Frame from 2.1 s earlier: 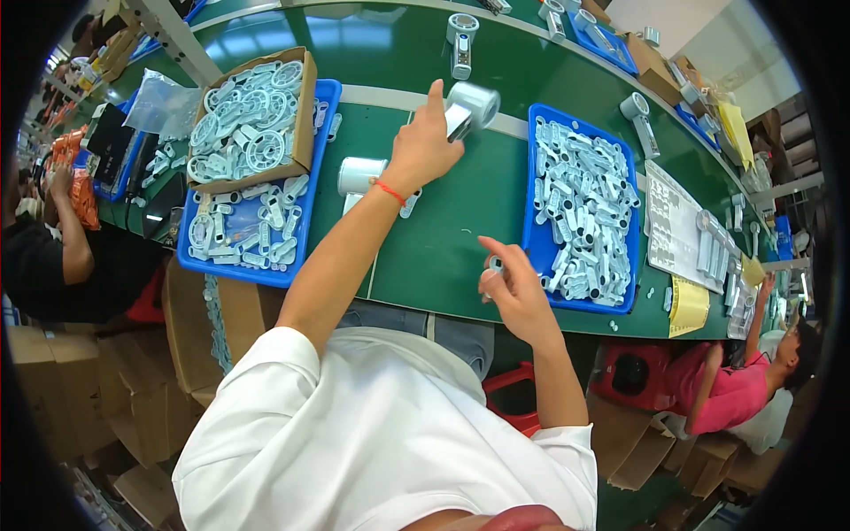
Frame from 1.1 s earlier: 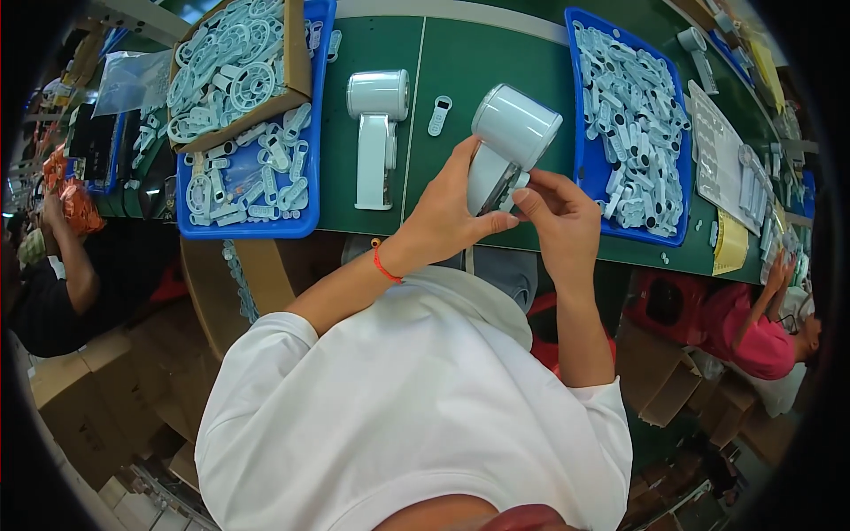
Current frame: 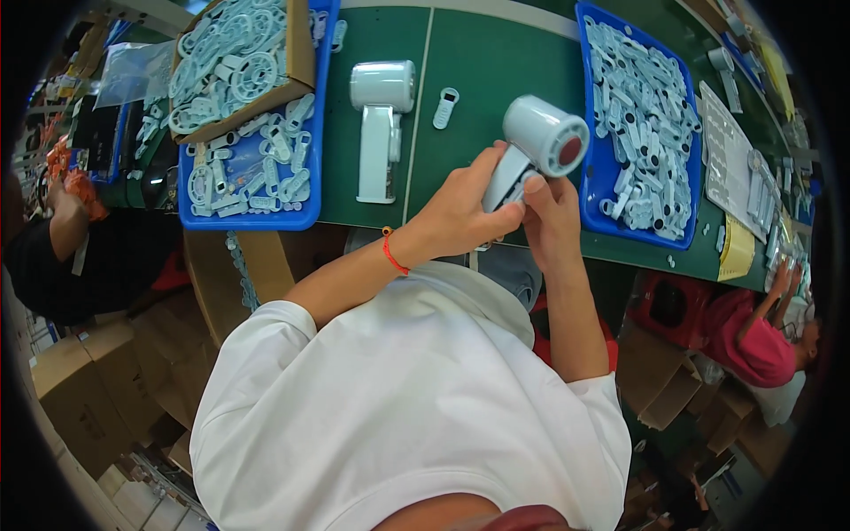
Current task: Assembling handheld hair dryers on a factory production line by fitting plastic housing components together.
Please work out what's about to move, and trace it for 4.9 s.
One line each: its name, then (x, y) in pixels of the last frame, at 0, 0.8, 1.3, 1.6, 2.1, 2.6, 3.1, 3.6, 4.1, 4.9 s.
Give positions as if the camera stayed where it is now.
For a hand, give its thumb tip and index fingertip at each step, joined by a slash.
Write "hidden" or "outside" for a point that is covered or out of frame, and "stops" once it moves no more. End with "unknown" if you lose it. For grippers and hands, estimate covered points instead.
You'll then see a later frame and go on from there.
pale blue handheld dryer body: (529, 157) (504, 153) (512, 185) (520, 198) (521, 200) (523, 198) (532, 204) (520, 203) (520, 168) (560, 181)
left hand: (520, 210)/(514, 156) (554, 244)/(563, 224) (495, 204)/(508, 171) (505, 203)/(513, 179) (502, 187)/(497, 176) (499, 189)/(500, 174) (497, 190)/(506, 173) (497, 191)/(519, 177) (500, 214)/(503, 160) (486, 219)/(495, 210)
right hand: (530, 178)/(517, 147) (504, 185)/(518, 146) (523, 209)/(526, 168) (521, 219)/(534, 180) (521, 211)/(532, 173) (521, 210)/(533, 169) (519, 217)/(533, 179) (519, 225)/(534, 180) (501, 226)/(542, 174) (511, 183)/(538, 160)

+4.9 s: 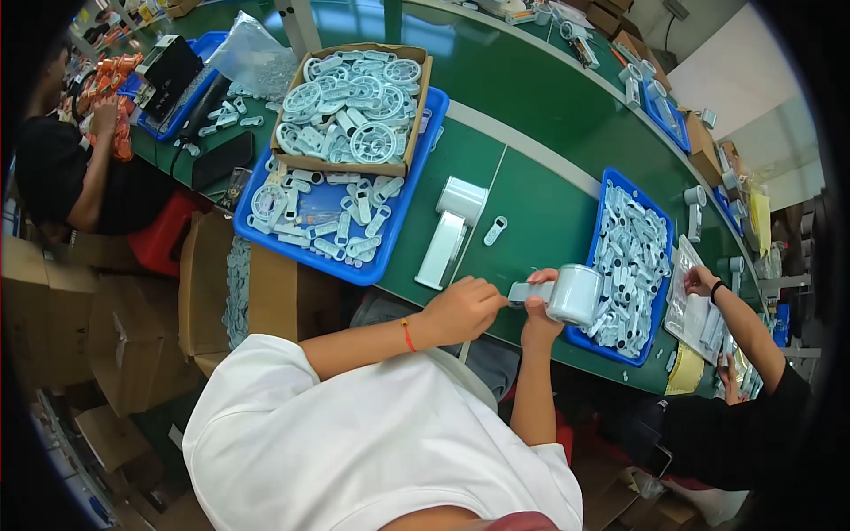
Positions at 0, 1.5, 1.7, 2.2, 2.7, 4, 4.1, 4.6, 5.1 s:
pale blue handheld dryer body: (558, 293) (514, 301) (514, 304) (517, 306) (525, 306) (548, 281) (545, 274) (553, 273) (542, 287)
small oblong switch cover with black circle: hidden hidden hidden hidden hidden (549, 302) (549, 296) (548, 298) (532, 313)
left hand: (493, 311)/(503, 306) (496, 305)/(522, 277) (495, 306)/(516, 283) (491, 303)/(513, 283) (511, 294)/(512, 283) (528, 306)/(530, 268) (534, 326)/(532, 273) (531, 324)/(534, 266) (511, 335)/(527, 270)
right hand: (525, 288)/(547, 275) (506, 316)/(530, 288) (505, 318)/(529, 291) (506, 321)/(527, 293) (510, 319)/(533, 292) (544, 325)/(529, 287) (556, 318)/(526, 286) (545, 310)/(541, 286) (527, 329)/(533, 315)

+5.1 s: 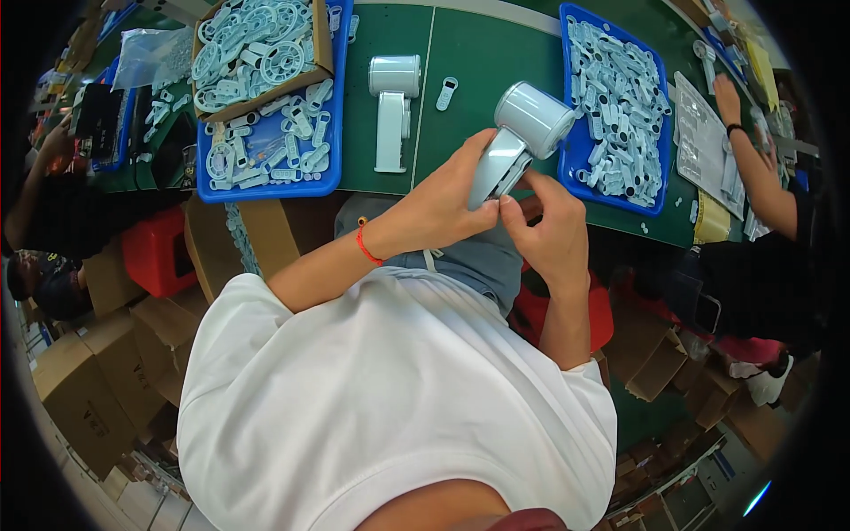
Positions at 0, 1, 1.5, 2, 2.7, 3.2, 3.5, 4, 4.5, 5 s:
pale blue handheld dryer body: (515, 146) (522, 174) (526, 173) (516, 175) (513, 181) (510, 181) (521, 177) (521, 182) (531, 181) (498, 133)
small oblong switch cover with black circle: (511, 177) (506, 202) (500, 195) (489, 196) (491, 202) (497, 201) (500, 200) (502, 211) (510, 208) (487, 166)
left hand: (494, 206)/(494, 132) (507, 229)/(507, 178) (514, 222)/(506, 155) (503, 222)/(491, 184) (481, 200)/(463, 186) (503, 192)/(486, 190) (499, 220)/(513, 216) (493, 231)/(526, 218) (497, 226)/(521, 212) (481, 184)/(461, 131)
right hand: (510, 196)/(515, 179) (585, 179)/(560, 106) (566, 187)/(568, 112) (513, 159)/(539, 108) (523, 143)/(540, 114) (517, 149)/(533, 114) (557, 148)/(552, 111) (583, 168)/(551, 110) (612, 178)/(562, 105) (491, 166)/(493, 141)

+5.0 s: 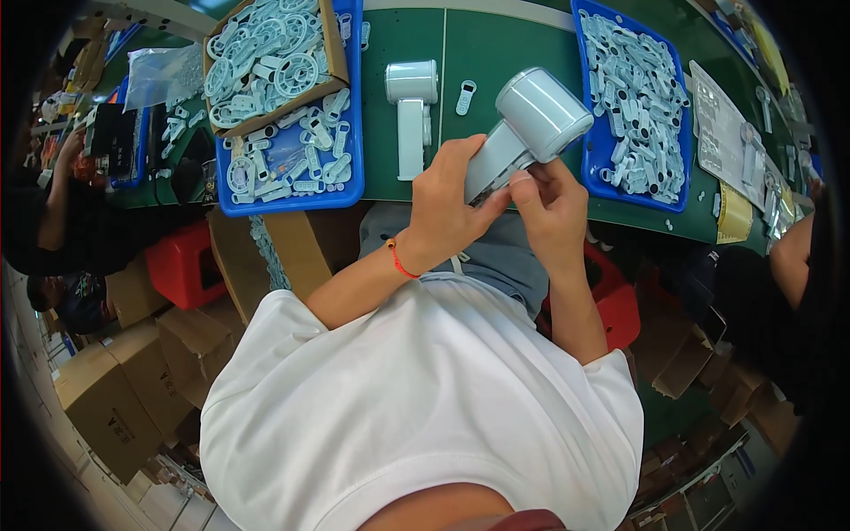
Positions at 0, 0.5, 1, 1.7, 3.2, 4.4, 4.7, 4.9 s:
pale blue handheld dryer body: (521, 138) (510, 125) (513, 118) (520, 121) (512, 168) (538, 147) (523, 139) (524, 142)
small oblong switch cover with black circle: (511, 173) (510, 153) (510, 152) (510, 164) hidden (527, 174) (520, 165) (519, 169)
left hand: (506, 191)/(483, 138) (500, 177)/(479, 112) (508, 175)/(484, 113) (515, 177)/(492, 110) (505, 188)/(508, 150) (525, 195)/(508, 158) (522, 188)/(524, 188) (519, 190)/(517, 175)
right hand: (515, 173)/(516, 146) (495, 157)/(518, 141) (512, 155)/(526, 162) (533, 139)/(503, 110) (530, 183)/(523, 148) (557, 175)/(552, 112) (561, 147)/(520, 120) (545, 143)/(524, 123)

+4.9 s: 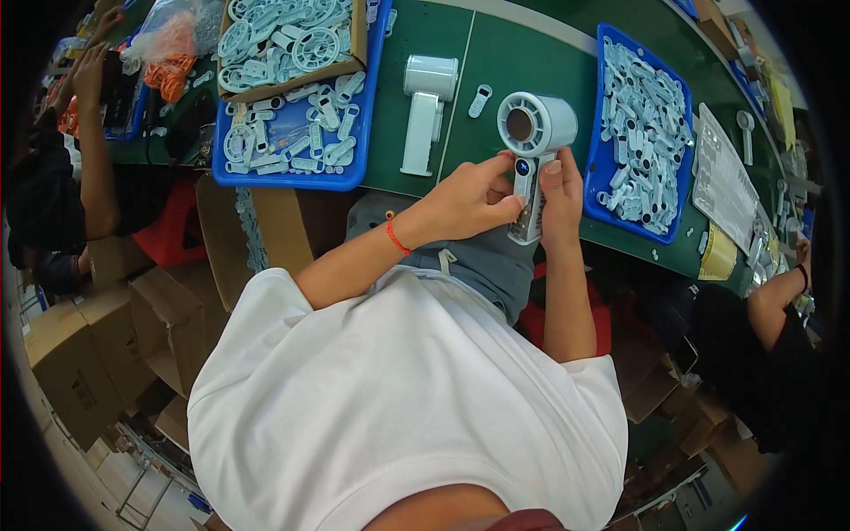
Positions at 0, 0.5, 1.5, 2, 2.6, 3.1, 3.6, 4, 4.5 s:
pale blue handheld dryer body: (531, 154) (521, 160) (557, 139) (569, 135) (569, 127) (562, 130) (519, 122) (518, 106) (536, 116)
left hand: (520, 200)/(518, 185) (500, 193)/(508, 178) (514, 184)/(506, 161) (524, 171)/(512, 117) (512, 184)/(516, 178) (521, 187)/(518, 176) (503, 154)/(493, 147) (510, 126)/(496, 135) (531, 154)/(509, 135)
right hand: (553, 158)/(534, 135) (538, 176)/(529, 136) (515, 150)/(550, 114) (544, 138)/(571, 109) (543, 119)/(556, 110) (534, 138)/(540, 121) (529, 154)/(538, 130) (529, 138)/(536, 116) (560, 143)/(562, 124)

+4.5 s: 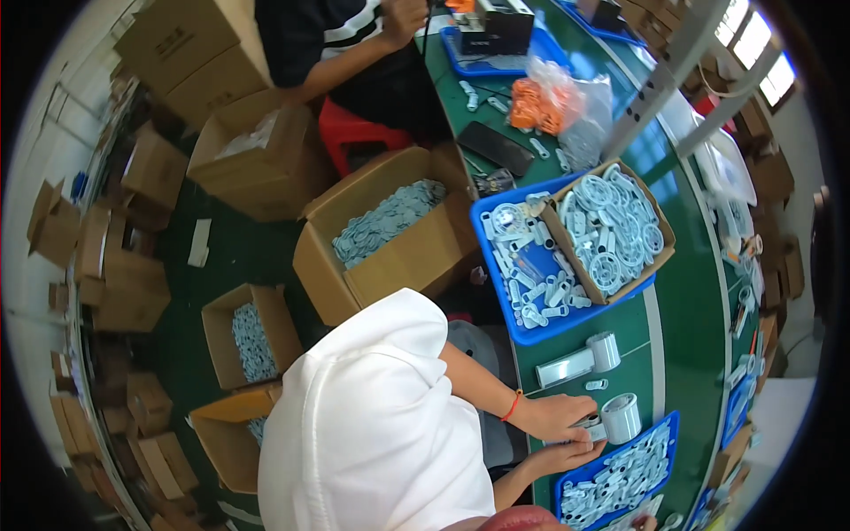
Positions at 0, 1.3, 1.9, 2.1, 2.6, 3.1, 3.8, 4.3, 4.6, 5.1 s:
pale blue handheld dryer body: (606, 423) (586, 423) (595, 428) (596, 430) (596, 432) (590, 423) (591, 423) (596, 431) (593, 438) (590, 441)
small oblong switch cover with black circle: hidden hidden (576, 428) (575, 431) (577, 436) (569, 433) (571, 436) (575, 442) stops
left hand: (586, 436)/(587, 416) (565, 432)/(555, 418) (566, 433)/(568, 421) (567, 432)/(567, 422) (545, 459)/(589, 422) (540, 439)/(580, 409) (553, 449)/(593, 410) (563, 447)/(584, 424) (563, 453)/(577, 430) (564, 452)/(577, 435)
right hand: (597, 445)/(604, 436) (568, 441)/(580, 435) (582, 446)/(588, 433) (586, 449)/(593, 433) (592, 449)/(594, 430) (576, 437)/(588, 435) (587, 438)/(579, 441) (592, 450)/(578, 447) (595, 454)/(605, 440) (595, 455)/(605, 431)

